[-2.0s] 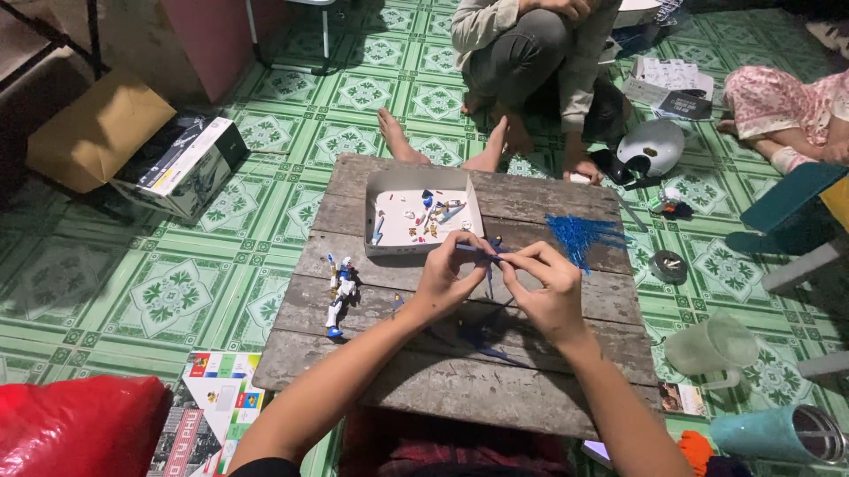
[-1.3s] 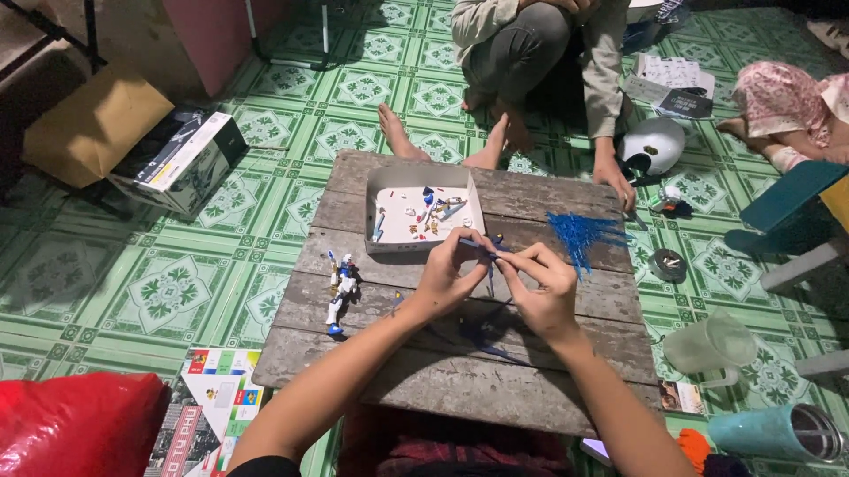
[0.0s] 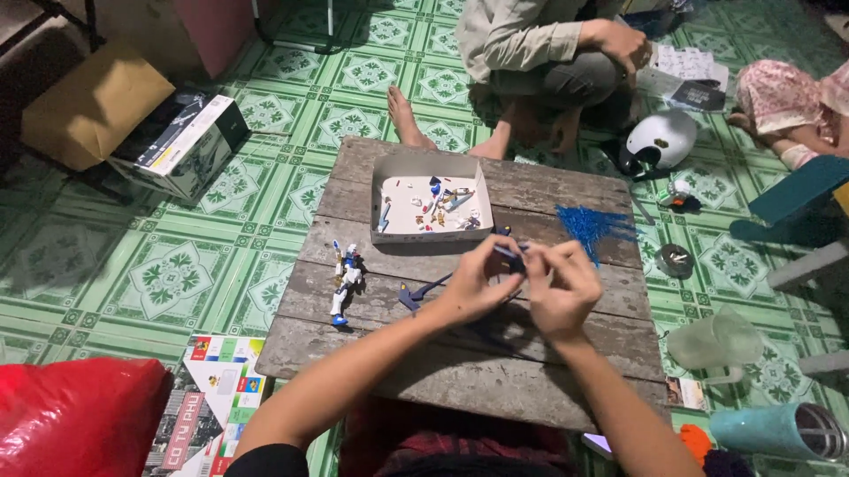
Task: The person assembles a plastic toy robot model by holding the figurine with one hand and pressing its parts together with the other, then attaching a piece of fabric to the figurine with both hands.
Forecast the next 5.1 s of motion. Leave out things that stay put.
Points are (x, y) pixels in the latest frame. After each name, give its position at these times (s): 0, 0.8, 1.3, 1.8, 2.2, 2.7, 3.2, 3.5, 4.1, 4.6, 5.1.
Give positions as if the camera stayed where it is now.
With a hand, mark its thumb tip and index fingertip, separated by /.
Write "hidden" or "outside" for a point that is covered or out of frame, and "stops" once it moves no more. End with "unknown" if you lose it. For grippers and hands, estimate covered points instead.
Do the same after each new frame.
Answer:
left hand: (522, 279)/(520, 252) (508, 262)/(499, 245) (504, 262)/(499, 248) (508, 266)/(501, 249) (510, 266)/(505, 248) (507, 268)/(503, 250) (508, 266)/(505, 245) (508, 262)/(505, 243) (505, 263)/(505, 225) (505, 252)/(514, 226) (494, 240)/(508, 226)
right hand: (531, 247)/(529, 246) (516, 255)/(515, 253) (517, 256)/(511, 254) (514, 253)/(511, 251) (516, 252)/(513, 250) (515, 252)/(512, 249) (511, 253)/(510, 249) (514, 250)/(512, 249) (513, 249)/(513, 246) (528, 243)/(528, 235) (530, 262)/(526, 254)

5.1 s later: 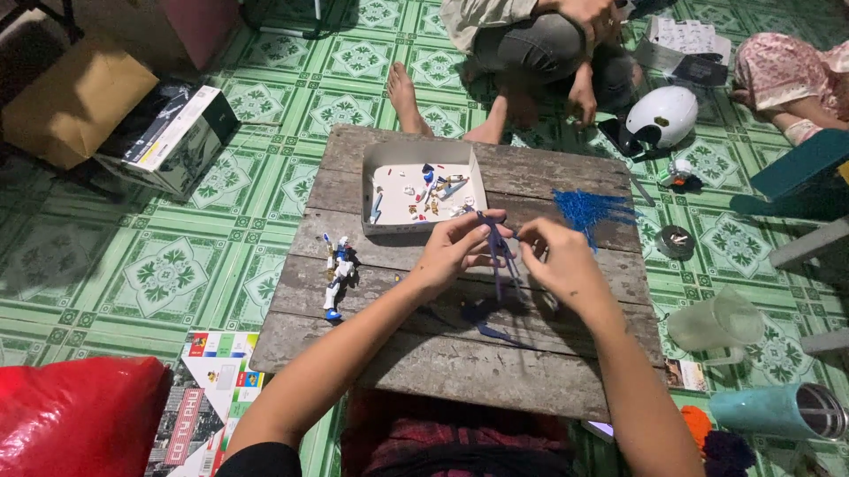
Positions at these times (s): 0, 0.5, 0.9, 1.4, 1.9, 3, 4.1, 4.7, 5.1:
left hand: (488, 225)/(503, 210) (483, 224)/(495, 210) (499, 247)/(505, 214) (484, 251)/(488, 192) (478, 243)/(488, 202) (500, 238)/(502, 198) (490, 243)/(500, 228) (489, 249)/(513, 226) (499, 258)/(515, 223)
right hand: (526, 246)/(522, 239) (523, 233)/(520, 229) (504, 253)/(506, 233) (507, 256)/(504, 232) (506, 261)/(500, 235) (502, 251)/(499, 236) (492, 254)/(495, 242) (511, 237)/(513, 214) (511, 238)/(515, 216)

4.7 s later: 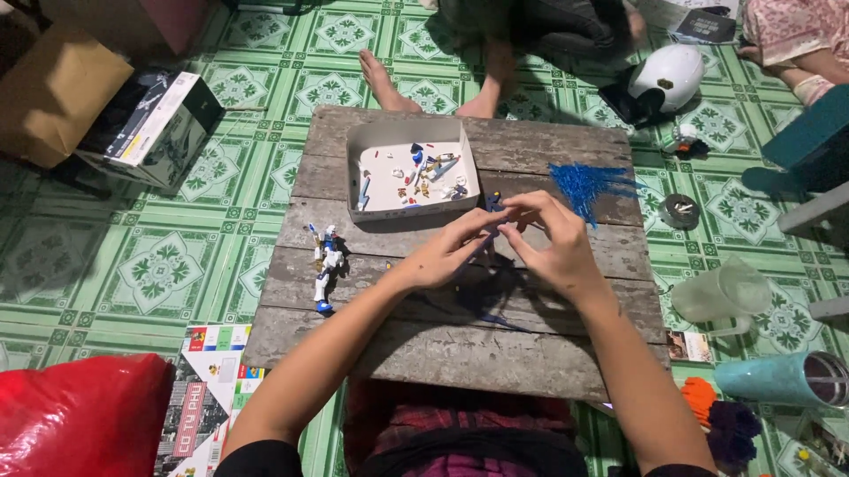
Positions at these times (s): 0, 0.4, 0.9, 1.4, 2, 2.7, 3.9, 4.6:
left hand: (482, 236)/(506, 211) (493, 246)/(508, 209) (487, 233)/(505, 215) (489, 237)/(507, 230) (490, 236)/(507, 235) (490, 236)/(502, 246) (491, 228)/(499, 252) (477, 211)/(486, 202)
right hand: (504, 224)/(504, 200) (503, 224)/(506, 202) (497, 233)/(496, 217) (494, 233)/(491, 223) (496, 230)/(492, 226) (494, 227)/(490, 226) (499, 235)/(494, 235) (514, 268)/(512, 254)

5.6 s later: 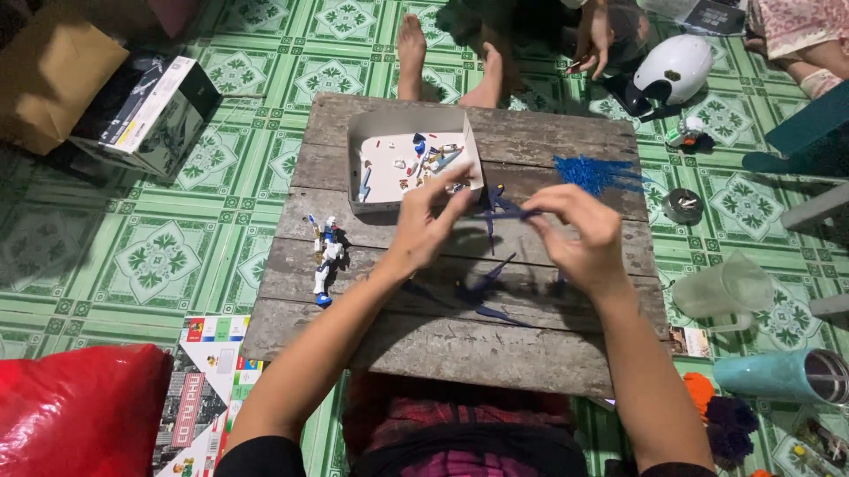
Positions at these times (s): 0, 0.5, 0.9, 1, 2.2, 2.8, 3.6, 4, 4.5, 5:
left hand: (471, 195)/(476, 164) (486, 218)/(503, 201) (485, 218)/(504, 202) (485, 218)/(504, 201) (488, 221)/(500, 208) (489, 222)/(500, 212) (486, 225)/(500, 212) (492, 226)/(501, 209) (498, 230)/(508, 210) (499, 229)/(508, 208)
right hand: (527, 210)/(524, 207) (535, 206)/(519, 195) (538, 208)/(528, 192) (527, 214)/(524, 209) (524, 216)/(518, 219) (523, 223)/(517, 222) (516, 220)/(509, 221) (515, 217)/(510, 216) (514, 219)/(514, 227) (515, 221)/(506, 225)

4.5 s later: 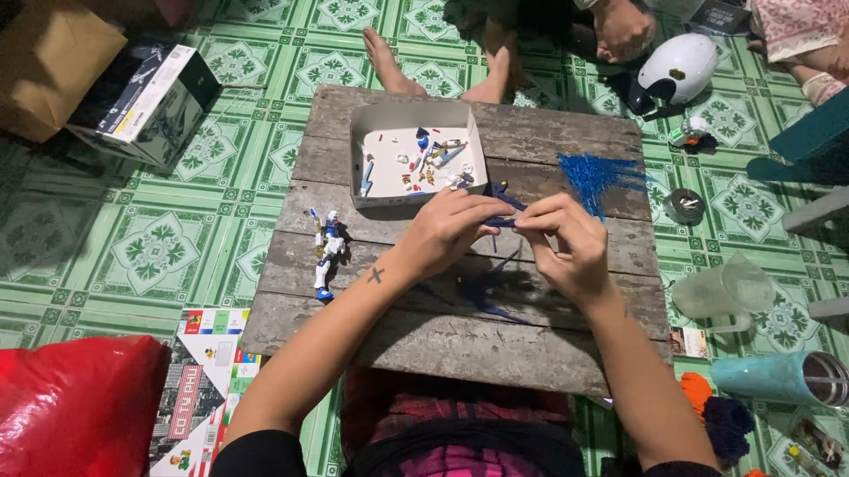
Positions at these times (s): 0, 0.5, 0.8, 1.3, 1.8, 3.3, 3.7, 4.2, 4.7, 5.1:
right hand: (519, 216)/(518, 224) (519, 218)/(511, 223) (524, 224)/(510, 227) (524, 219)/(507, 224) (527, 210)/(526, 212) (516, 223)/(529, 223) (503, 226)/(517, 231) (526, 214)/(534, 218) stops

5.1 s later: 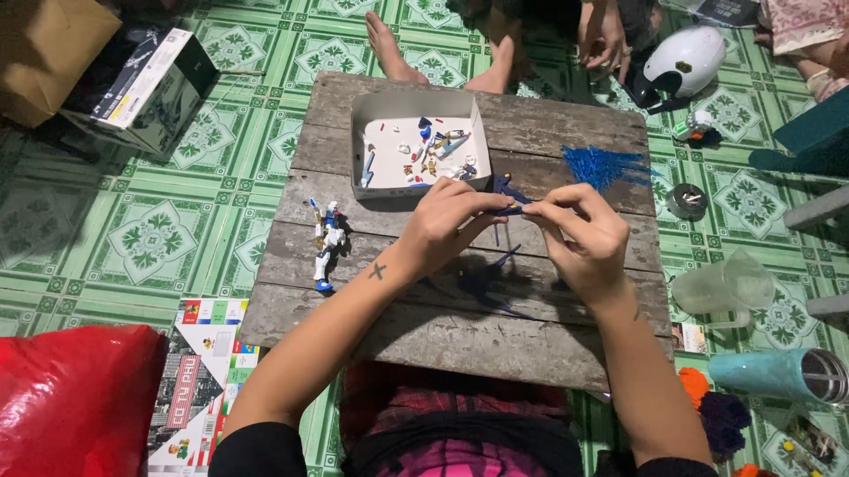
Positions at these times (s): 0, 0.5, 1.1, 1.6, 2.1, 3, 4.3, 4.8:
left hand: (504, 211)/(513, 198) (507, 215)/(507, 207) (505, 219)/(507, 207) (503, 222)/(503, 211) (505, 219)/(510, 209) (510, 211)/(511, 199) (468, 167)/(477, 167) (495, 199)/(495, 225)
right hand: (531, 202)/(526, 205) (524, 207)/(521, 212) (525, 212)/(524, 218) (520, 213)/(521, 222) (525, 214)/(523, 222) (515, 208)/(518, 210) (525, 215)/(522, 210) (513, 219)/(518, 219)

